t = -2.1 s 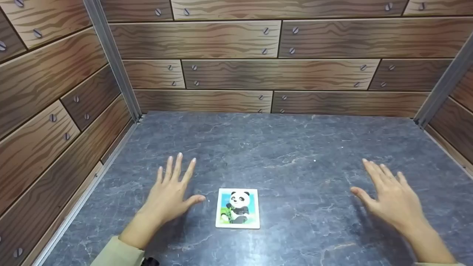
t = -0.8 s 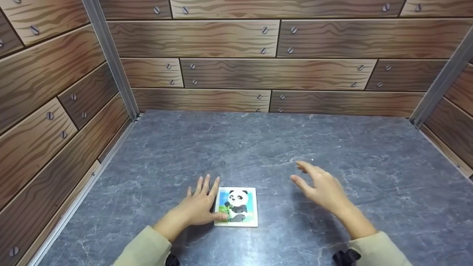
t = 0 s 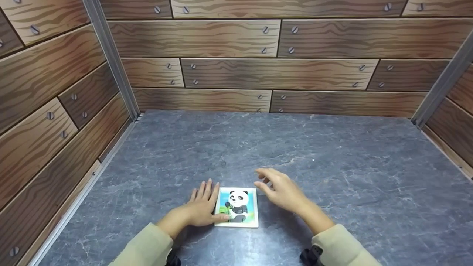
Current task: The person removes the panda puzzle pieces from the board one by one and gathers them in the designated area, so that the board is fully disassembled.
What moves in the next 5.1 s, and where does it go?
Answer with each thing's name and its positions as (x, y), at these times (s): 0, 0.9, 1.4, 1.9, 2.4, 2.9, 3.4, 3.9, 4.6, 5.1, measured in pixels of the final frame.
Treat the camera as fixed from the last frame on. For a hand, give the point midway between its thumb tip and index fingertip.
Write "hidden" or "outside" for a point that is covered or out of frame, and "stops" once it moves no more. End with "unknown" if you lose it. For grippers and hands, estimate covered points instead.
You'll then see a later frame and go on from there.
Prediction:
right hand: (260, 179) (239, 186) (235, 189) stops

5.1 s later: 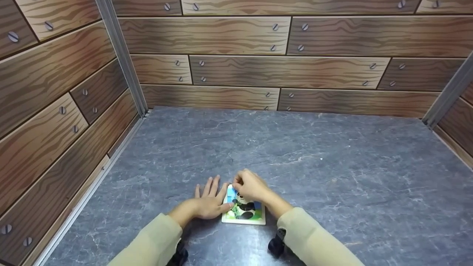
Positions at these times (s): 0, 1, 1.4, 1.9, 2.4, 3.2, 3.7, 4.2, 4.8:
light blue corner puzzle piece: (232, 191) (232, 191) (232, 190) (245, 185) (262, 181) (277, 177) (285, 177) (287, 179) (288, 180)
right hand: (241, 188) (242, 189) (244, 188) (256, 183) (272, 179) (287, 175) (293, 175) stops

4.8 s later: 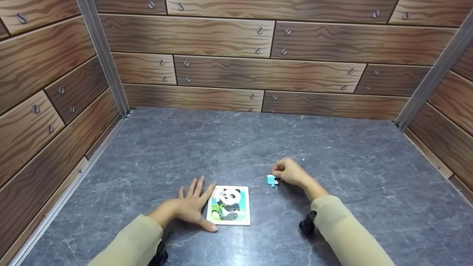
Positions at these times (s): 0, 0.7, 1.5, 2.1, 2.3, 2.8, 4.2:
right hand: (280, 176) (282, 175) (276, 174) (264, 177) (261, 179) (252, 181) (239, 188)

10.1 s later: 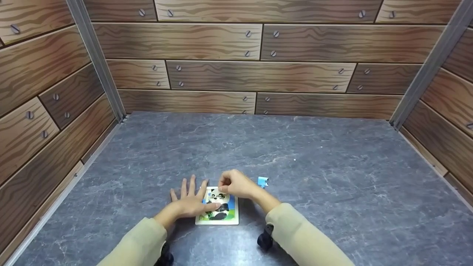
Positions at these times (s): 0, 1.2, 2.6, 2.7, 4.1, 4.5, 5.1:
white panda face puzzle piece: (217, 194) (249, 181) (286, 182) stops
left hand: (221, 193) (213, 202) unknown
right hand: (228, 192) (260, 180) (295, 178) (295, 178) (247, 191) (242, 192) (241, 193)

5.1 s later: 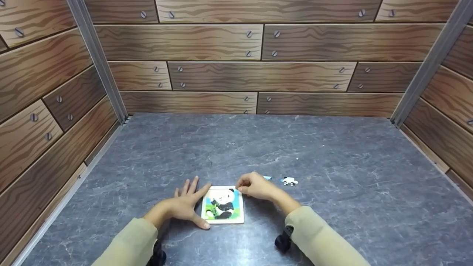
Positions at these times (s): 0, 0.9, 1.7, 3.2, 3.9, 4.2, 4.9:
blue puzzle piece with panda ear: (234, 194) (234, 194) (235, 193) (235, 191) (252, 188) (264, 186) (298, 183)
right hand: (245, 192) (244, 191) (242, 194) (243, 190) (260, 185) (271, 183) (305, 180)

